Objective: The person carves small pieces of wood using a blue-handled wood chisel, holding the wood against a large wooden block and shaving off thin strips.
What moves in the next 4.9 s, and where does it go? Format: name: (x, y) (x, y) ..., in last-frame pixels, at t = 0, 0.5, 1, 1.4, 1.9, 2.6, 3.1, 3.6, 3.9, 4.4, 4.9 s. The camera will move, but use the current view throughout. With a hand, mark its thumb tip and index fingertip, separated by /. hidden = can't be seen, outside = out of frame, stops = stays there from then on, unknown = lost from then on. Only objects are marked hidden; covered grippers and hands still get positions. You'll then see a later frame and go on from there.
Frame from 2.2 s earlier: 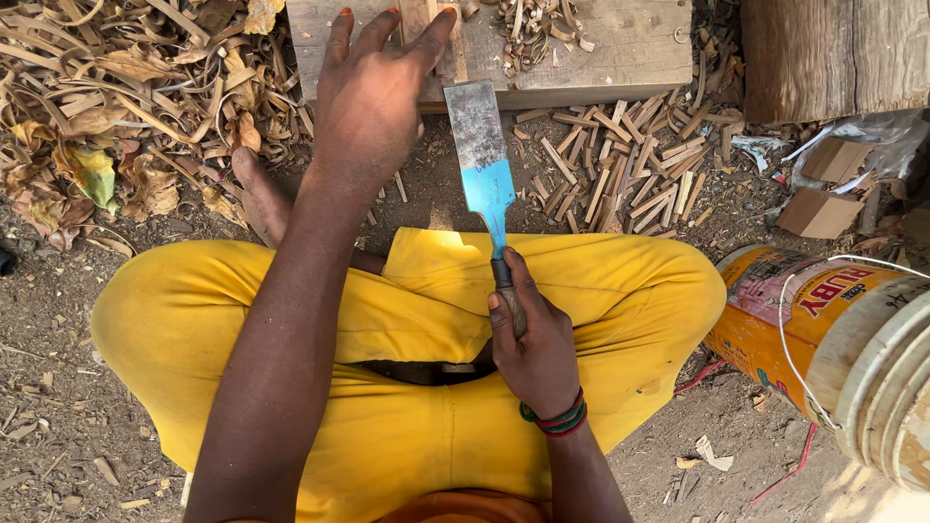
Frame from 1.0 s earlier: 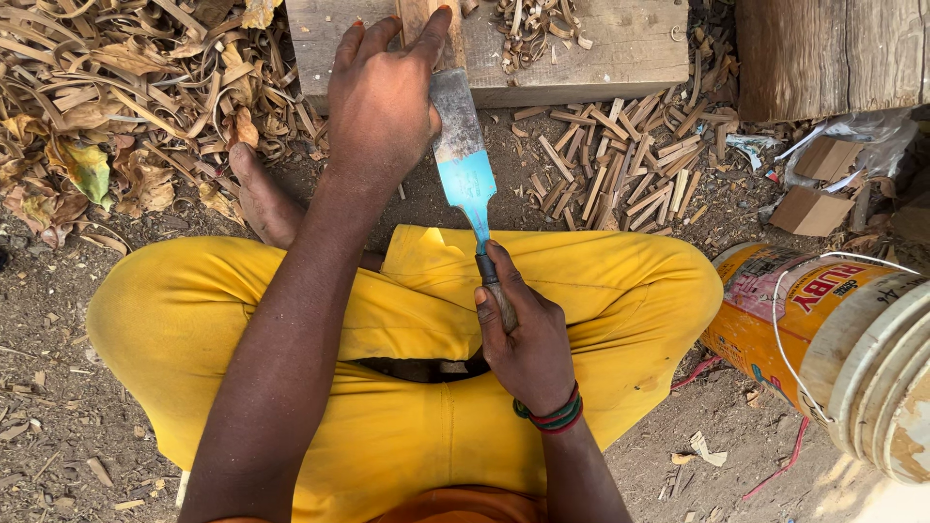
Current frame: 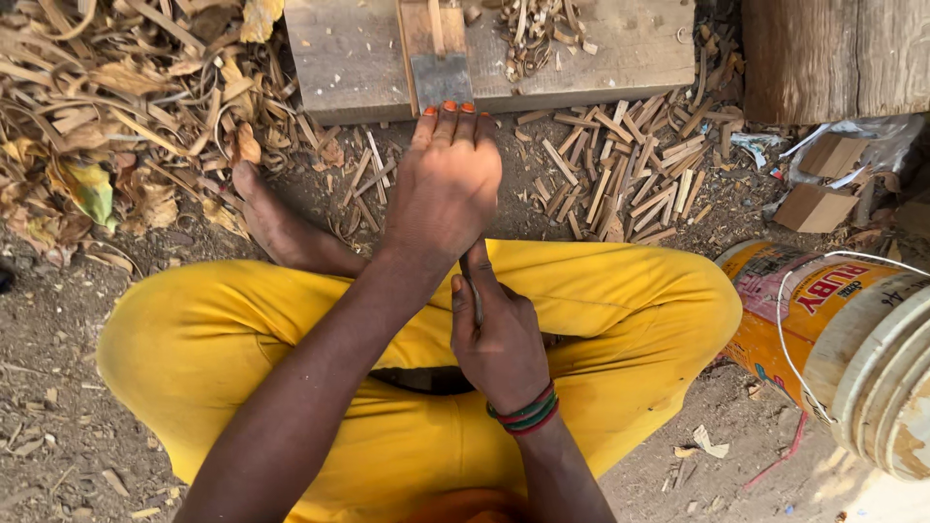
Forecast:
wide wood chisel with blue-painted blade: (458, 182) (449, 106) (444, 102) (475, 155) (523, 176) (507, 174) (484, 154) (469, 119) (461, 99) (549, 154) (526, 156)
left hand: (477, 158)/(476, 107) (470, 96)/(463, 79) (469, 96)/(462, 72) (354, 64)/(389, 21) (423, 67)/outside (423, 95)/outside (412, 101)/outside (437, 96)/(447, 27) (422, 98)/(453, 1) (446, 64)/(459, 29) (426, 77)/(457, 34)
right hand: (459, 280)/(473, 232) (440, 207)/(456, 160) (445, 207)/(448, 177) (477, 264)/(497, 204) (523, 284)/(550, 224) (513, 280)/(529, 229) (488, 263)/(502, 204) (464, 229)/(480, 169) (448, 210)/(468, 151) (531, 253)/(554, 206) (518, 264)/(540, 214)

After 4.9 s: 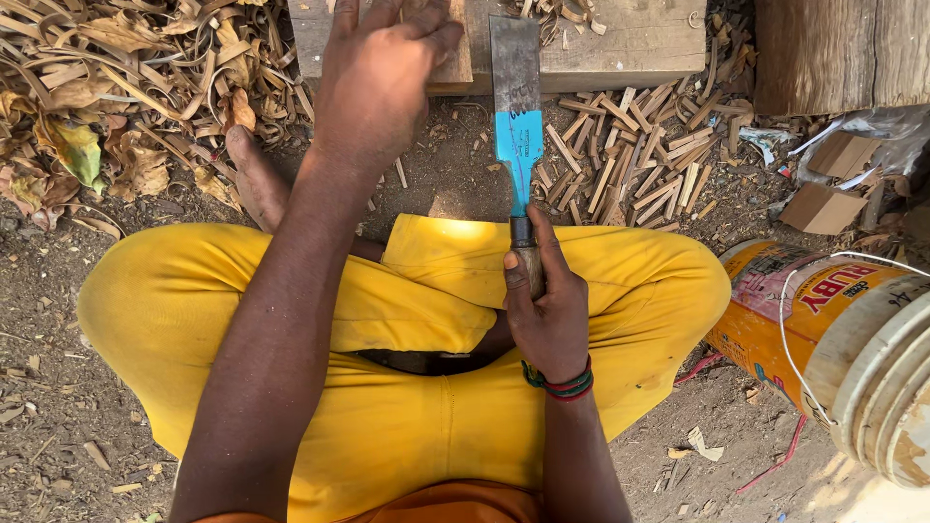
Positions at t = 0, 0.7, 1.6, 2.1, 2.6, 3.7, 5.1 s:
wide wood chisel with blue-painted blade: (519, 150) (474, 179) (459, 168) (451, 133) (508, 117) (482, 171) (547, 150)
left hand: (419, 68)/(451, 24) (406, 74)/outside (408, 75)/outside (450, 110)/(452, 42) (403, 48)/(407, 11) (401, 65)/(439, 6) (433, 64)/(451, 26)
right hand: (509, 259)/(532, 210) (478, 286)/(494, 237) (460, 281)/(478, 224) (435, 233)/(455, 178) (487, 234)/(516, 180) (487, 285)/(501, 231) (522, 253)/(547, 205)

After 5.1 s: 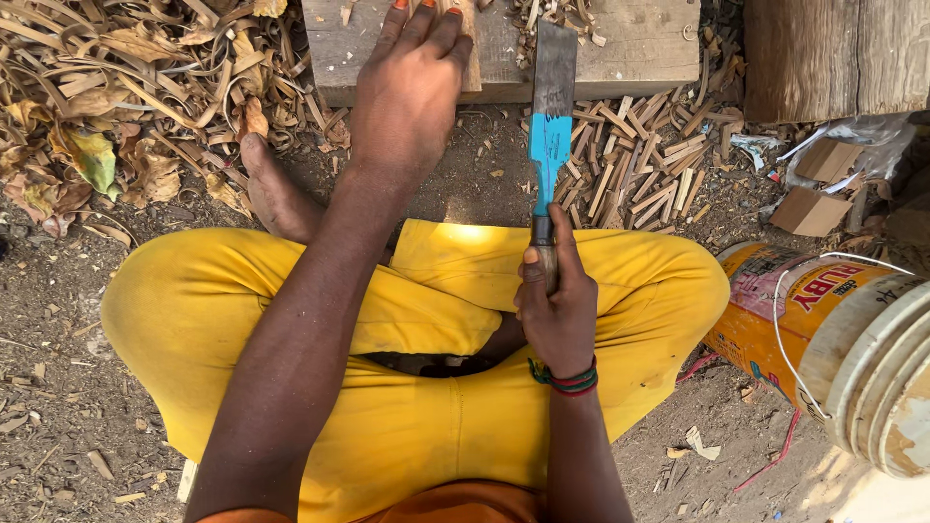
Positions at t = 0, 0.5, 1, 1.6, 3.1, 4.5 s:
wide wood chisel with blue-painted blade: (549, 151) (534, 155) (508, 171) (501, 176) (482, 174) (535, 163)
left hand: (440, 70)/(457, 35) (454, 84)/(475, 34) (419, 72)/(454, 4) (441, 55)/(454, 36) (416, 86)/(442, 22) (440, 65)/(453, 47)
right hand: (526, 251)/(550, 204) (521, 259)/(542, 213) (508, 275)/(524, 229) (504, 278)/(518, 232) (488, 281)/(500, 231) (519, 262)/(541, 215)

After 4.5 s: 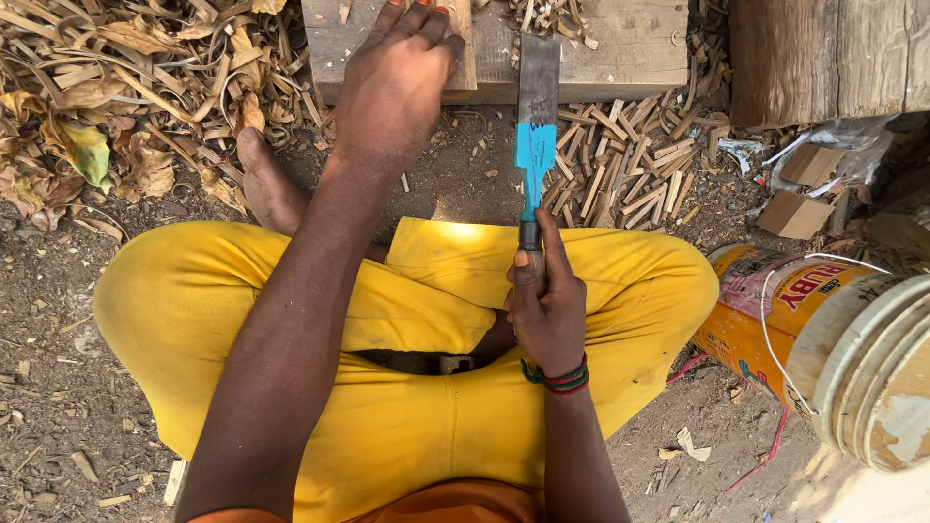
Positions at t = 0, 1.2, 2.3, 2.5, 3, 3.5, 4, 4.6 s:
wide wood chisel with blue-painted blade: (535, 157) (493, 176) (480, 165) (473, 152) (460, 66) (536, 126) (487, 175) (470, 111)
left hand: (441, 60)/(454, 42) (427, 83)/(461, 1) (462, 126)/(473, 91) (471, 114)/(469, 73) (457, 58)/(456, 48) (393, 46)/(403, 17) (417, 70)/(432, 40) (462, 91)/(459, 69)
right hand: (519, 254)/(539, 209) (498, 275)/(512, 232) (478, 273)/(494, 219) (466, 256)/(485, 200) (445, 167)/(454, 127) (502, 235)/(534, 184) (486, 279)/(501, 227) (457, 213)/(471, 164)

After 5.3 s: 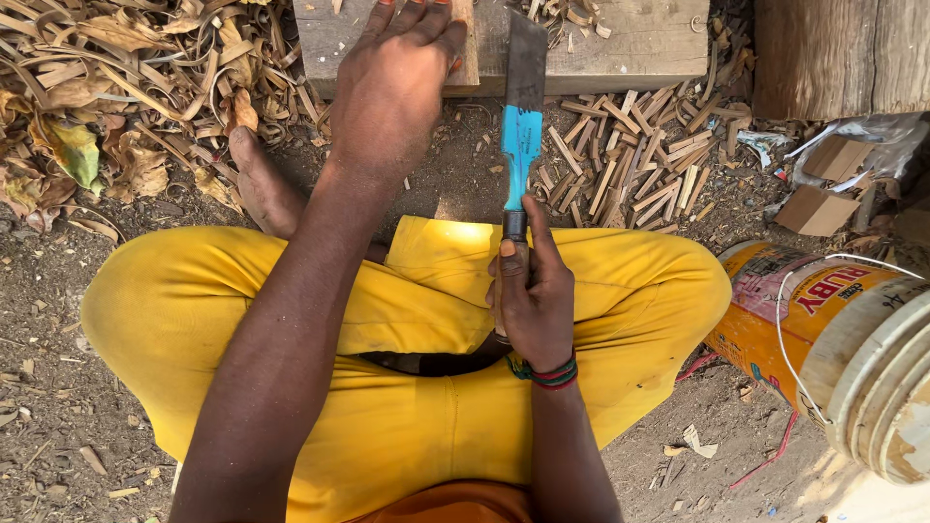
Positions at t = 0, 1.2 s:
wide wood chisel with blue-painted blade: (520, 142) (505, 163)
left hand: (432, 62)/(454, 27) (444, 29)/(456, 18)
right hand: (505, 247)/(527, 199) (495, 266)/(518, 216)

